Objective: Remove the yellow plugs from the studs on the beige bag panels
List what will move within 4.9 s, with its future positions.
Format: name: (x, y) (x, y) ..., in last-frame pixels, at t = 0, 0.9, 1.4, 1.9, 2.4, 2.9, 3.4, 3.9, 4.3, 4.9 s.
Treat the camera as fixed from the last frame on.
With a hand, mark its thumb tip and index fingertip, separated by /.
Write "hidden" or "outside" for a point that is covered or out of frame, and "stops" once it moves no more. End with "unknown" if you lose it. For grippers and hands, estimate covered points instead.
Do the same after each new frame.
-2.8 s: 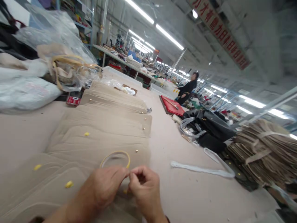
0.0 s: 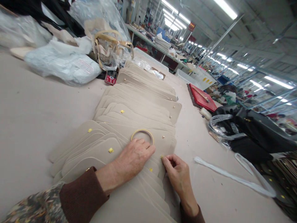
yellow tape roll: (142, 141) (142, 141) (144, 142) (144, 144) (145, 146) (138, 133) (137, 132) (140, 134) (138, 133) (143, 134)
left hand: (147, 154)/(149, 157) (147, 153)/(149, 156) (154, 156)/(163, 150) (154, 158)/(158, 158) (155, 160)/(155, 166) (146, 146)/(148, 148) (146, 144)/(148, 145) (148, 144)/(149, 147) (147, 143)/(150, 144) (150, 145)/(154, 146)
right hand: (163, 157)/(163, 164) (163, 154)/(161, 158) (169, 161)/(165, 162) (163, 160)/(156, 162) (165, 152)/(164, 156) (164, 151)/(161, 154) (165, 154)/(163, 155) (164, 155)/(161, 154) (173, 154)/(171, 154) (170, 167)/(165, 170)

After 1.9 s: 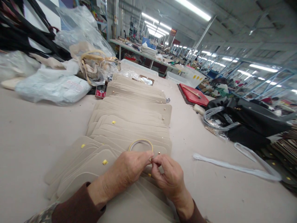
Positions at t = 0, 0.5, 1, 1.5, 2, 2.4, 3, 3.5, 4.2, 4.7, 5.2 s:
yellow tape roll: (141, 151) (142, 153) (134, 141) (134, 140) (136, 142) (135, 140) (139, 140) (140, 148) (141, 142) (110, 135) (30, 147)
stack of beige bag panels: (109, 188) (109, 188) (109, 188) (109, 188) (109, 188) (109, 188) (109, 188) (109, 188) (109, 198) (97, 192) (213, 193)
left hand: (148, 162)/(153, 162) (149, 164)/(150, 170) (141, 152)/(143, 153) (141, 150)/(143, 151) (143, 149)/(144, 152) (141, 149)/(145, 150) (143, 150)/(148, 151) (145, 159)/(148, 163) (139, 163)/(147, 160) (106, 147)/(109, 132) unknown
right hand: (157, 163)/(151, 166) (159, 155)/(159, 159) (159, 154)/(157, 157) (161, 157)/(160, 158) (160, 158)/(157, 157) (169, 155)/(168, 155) (166, 168)/(161, 172) (163, 160)/(165, 155) (140, 214)/(136, 184) (118, 221)/(114, 212) (207, 187)/(198, 181)

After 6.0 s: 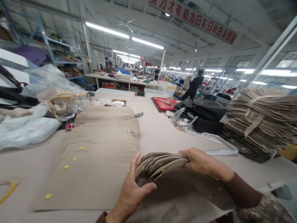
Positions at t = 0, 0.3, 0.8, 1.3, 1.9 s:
left hand: (153, 183)/(138, 154) (158, 195)/(141, 158) (158, 200)/(152, 164) (152, 170)/(156, 163) (160, 183)/(153, 160)
right hand: (187, 167)/(181, 166) (189, 173)/(179, 165) (206, 181)/(195, 167) unknown

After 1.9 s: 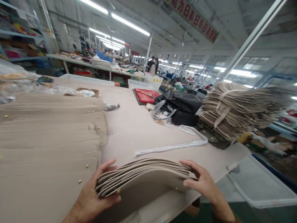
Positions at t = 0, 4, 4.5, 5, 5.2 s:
stack of beige bag panels: (146, 186) hidden hidden (184, 147) (184, 147)

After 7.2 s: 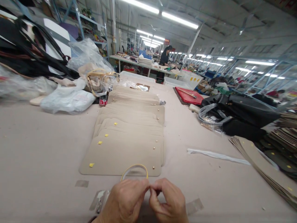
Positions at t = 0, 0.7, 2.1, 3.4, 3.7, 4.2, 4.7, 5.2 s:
yellow tape roll: (135, 177) (136, 164) (136, 166) (137, 158) (137, 159) (137, 159) (137, 158) (137, 163)
beige bag panel with studs: (122, 157) (122, 157) (122, 157) (122, 157) (122, 157) (122, 157) (113, 171) (112, 176)
left hand: (143, 189)/(148, 194) (142, 173)/(145, 176) (140, 174)/(148, 169) (144, 166)/(145, 169) (144, 169)/(146, 171) (144, 168)/(146, 170) (142, 164)/(148, 162) (144, 172)/(149, 160)
right hand: (155, 189)/(150, 195) (153, 167)/(154, 173) (153, 174)/(153, 180) (154, 155)/(153, 159) (153, 154)/(151, 158) (155, 157)/(153, 159) (153, 163)/(152, 169) (151, 171)/(144, 172)

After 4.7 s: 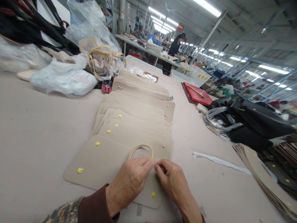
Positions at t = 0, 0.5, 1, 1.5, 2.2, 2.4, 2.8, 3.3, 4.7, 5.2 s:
yellow tape roll: (141, 157) (143, 165) (142, 173) (147, 160) (146, 181) (143, 182) (138, 153) (138, 155) (145, 158) (147, 164)
beige bag panel with studs: (115, 168) (113, 173) (113, 173) (113, 173) (113, 173) (113, 173) (116, 174) (111, 184) (120, 183) (120, 183)
left hand: (149, 167)/(156, 166) (152, 178)/(159, 165) (150, 191)/(153, 202) (155, 171)/(161, 167) (152, 199)/(161, 188) (149, 204)/(159, 194) (147, 165)/(152, 155) (145, 170)/(152, 159) (152, 168)/(158, 163) (154, 178)/(161, 165)
right hand: (159, 165)/(157, 170) (160, 178)/(152, 177) (156, 183)/(155, 189) (167, 170)/(164, 172) (166, 171)/(164, 171) (165, 171)/(164, 171) (168, 168)/(166, 169) (161, 168)/(161, 172) (162, 178)/(160, 183) (161, 177)/(155, 178)

